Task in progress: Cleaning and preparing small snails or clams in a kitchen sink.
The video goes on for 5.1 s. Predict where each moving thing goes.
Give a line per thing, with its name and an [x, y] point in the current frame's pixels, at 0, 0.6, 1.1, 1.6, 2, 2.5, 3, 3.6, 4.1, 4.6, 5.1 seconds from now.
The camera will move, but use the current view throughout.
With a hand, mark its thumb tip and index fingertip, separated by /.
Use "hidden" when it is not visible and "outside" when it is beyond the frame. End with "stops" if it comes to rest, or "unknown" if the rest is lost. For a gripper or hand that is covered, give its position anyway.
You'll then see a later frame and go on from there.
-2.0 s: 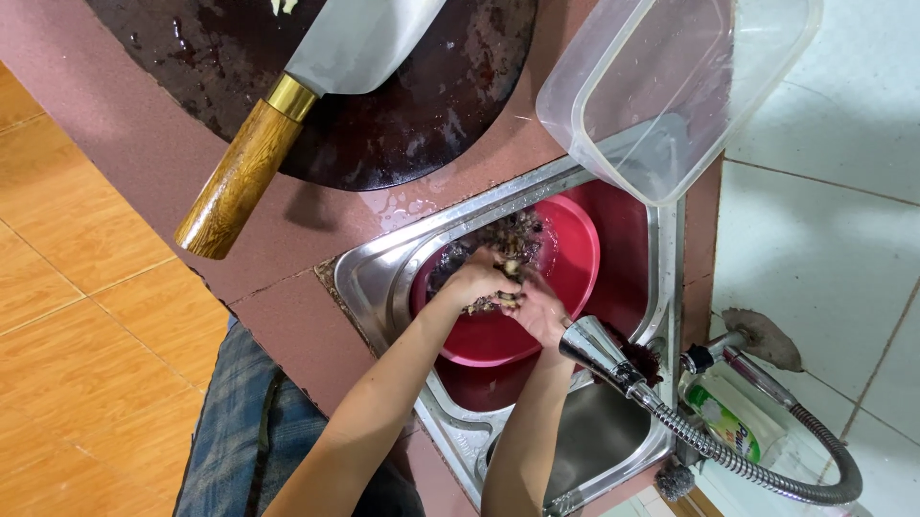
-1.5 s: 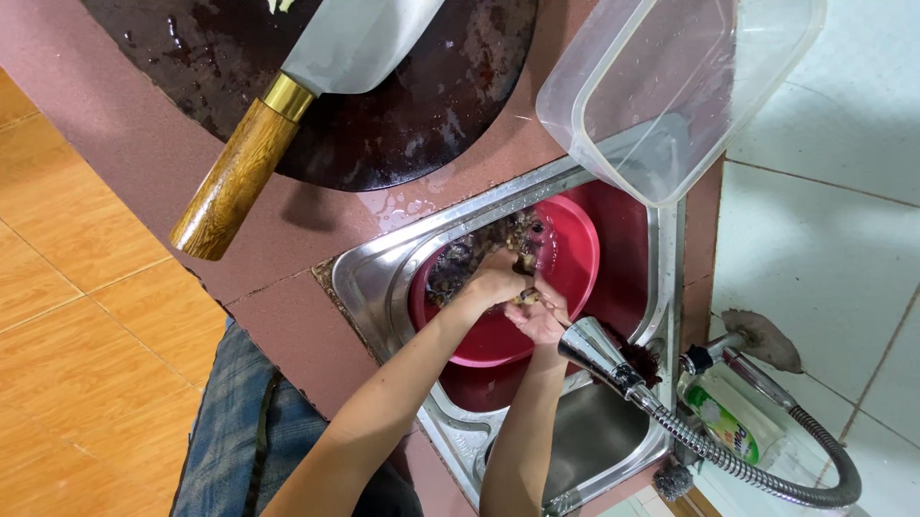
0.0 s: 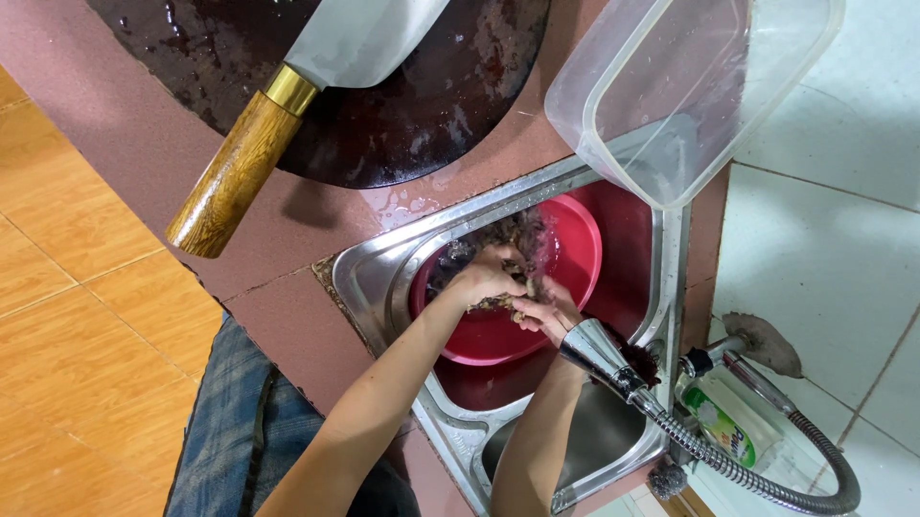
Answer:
bunch of snail meat: [503, 264] [504, 266] [502, 264] [503, 279] [499, 259] [507, 263] [503, 257] [526, 260] [519, 231] [507, 252] [503, 262]
left hand: [523, 295]/[522, 274] [517, 291]/[523, 273] [519, 298]/[512, 270] [529, 275]/[523, 275] [528, 288]/[517, 284] [525, 271]/[525, 269] [519, 285]/[521, 282] [461, 283]/[469, 277] [461, 267]/[466, 266] [492, 278]/[487, 261] [567, 290]/[548, 266]
right hand: [516, 303]/[520, 285] [515, 297]/[514, 282] [515, 297]/[517, 281] [523, 299]/[519, 277] [524, 301]/[533, 274] [534, 299]/[533, 282] [535, 293]/[525, 281] [483, 260]/[491, 243] [479, 256]/[528, 266] [526, 255]/[522, 240] [551, 291]/[528, 265]

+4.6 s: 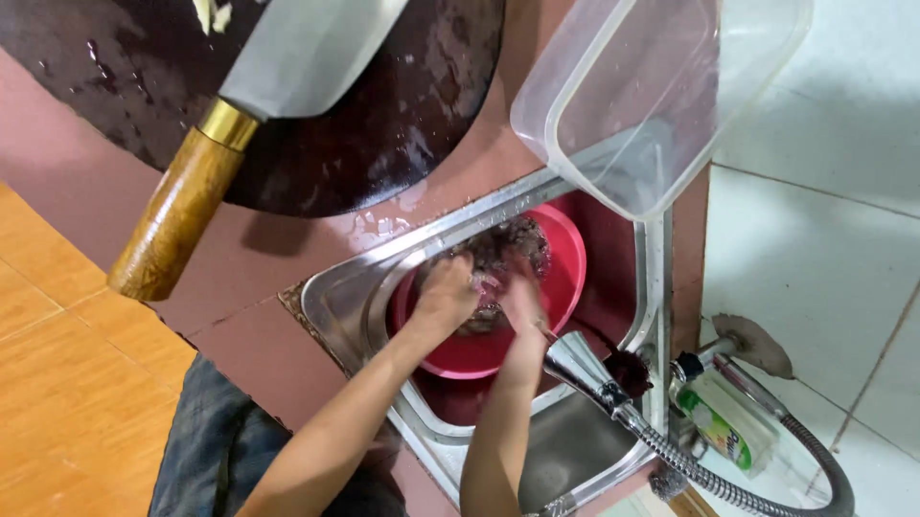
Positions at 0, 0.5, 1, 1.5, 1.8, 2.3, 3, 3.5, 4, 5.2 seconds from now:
chrome flexible faucet with spray head: [589, 375] [589, 375] [589, 375] [589, 375] [649, 350] [655, 310] stops
bunch of snail meat: [494, 266] [490, 276] [478, 277] [489, 259] [501, 273] [495, 257] [506, 297] [510, 308] [514, 314] [559, 91]
left hand: [480, 294]/[474, 277] [556, 304]/[537, 279] [518, 314]/[516, 310] [489, 315]/[489, 306] [470, 288]/[469, 271] [432, 261]/[434, 245] [539, 345]/[538, 330] [543, 362]/[543, 344] [588, 377]/[584, 358] [495, 296]/[523, 261]
right hand: [514, 267]/[510, 252] [541, 304]/[516, 278] [645, 384]/[655, 366] [686, 370]/[674, 365] [694, 415]/[718, 402] [492, 298]/[492, 272] [539, 337]/[520, 323] [551, 348]/[534, 330] [589, 380]/[567, 349] [459, 291]/[483, 260]

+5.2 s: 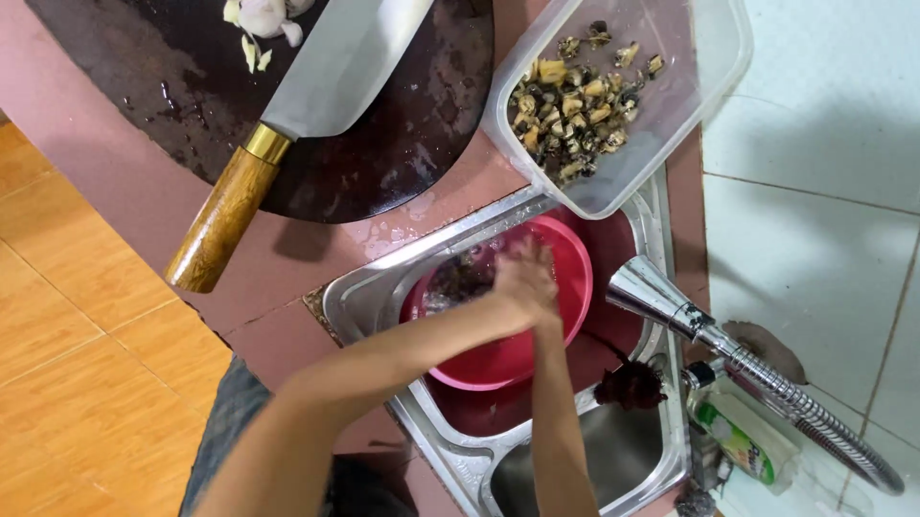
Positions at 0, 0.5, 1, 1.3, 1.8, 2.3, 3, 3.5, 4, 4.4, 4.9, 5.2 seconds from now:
bunch of snail meat: [575, 112] [575, 112] [575, 112] [575, 112] [592, 91] [589, 69] stops
left hand: [516, 300]/[541, 266] [474, 299]/[470, 291] [533, 319]/[529, 308] [555, 324]/[549, 310] [668, 136]/[685, 78] [511, 263]/[522, 246] [483, 282]/[480, 282] [621, 286]/[610, 279] [638, 132]/[641, 91] [575, 181]/[574, 130] [572, 183]/[577, 129] [573, 169]/[572, 145]
right hand: [481, 296]/[503, 267] [479, 297]/[459, 297] [528, 320]/[514, 300] [563, 331]/[546, 304] [684, 127]/[654, 106] [505, 274]/[534, 251] [477, 288]/[465, 285] [616, 327]/[595, 289] [648, 108]/[649, 85] [628, 84]/[614, 75] [628, 73]/[626, 72] [676, 80]/[688, 96]

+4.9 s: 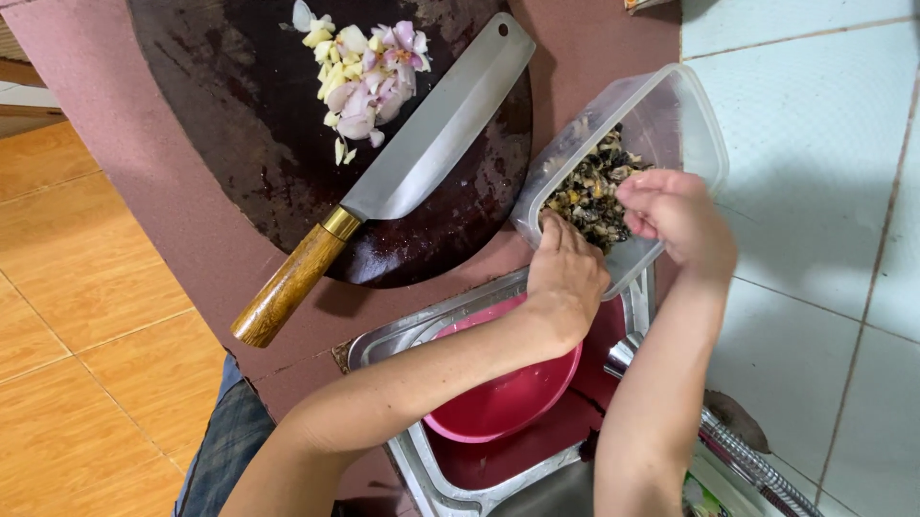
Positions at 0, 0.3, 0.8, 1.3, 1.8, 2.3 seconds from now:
left hand: [572, 292]/[578, 242] [574, 281]/[573, 257] [554, 359]/[573, 335] [447, 357]/[476, 337] [458, 372]/[457, 369] [631, 248]/[637, 229]
right hand: [624, 196]/[621, 194] [668, 219]/[677, 233] outside [498, 383]/[506, 364] [458, 369]/[457, 358] [593, 302]/[634, 259]

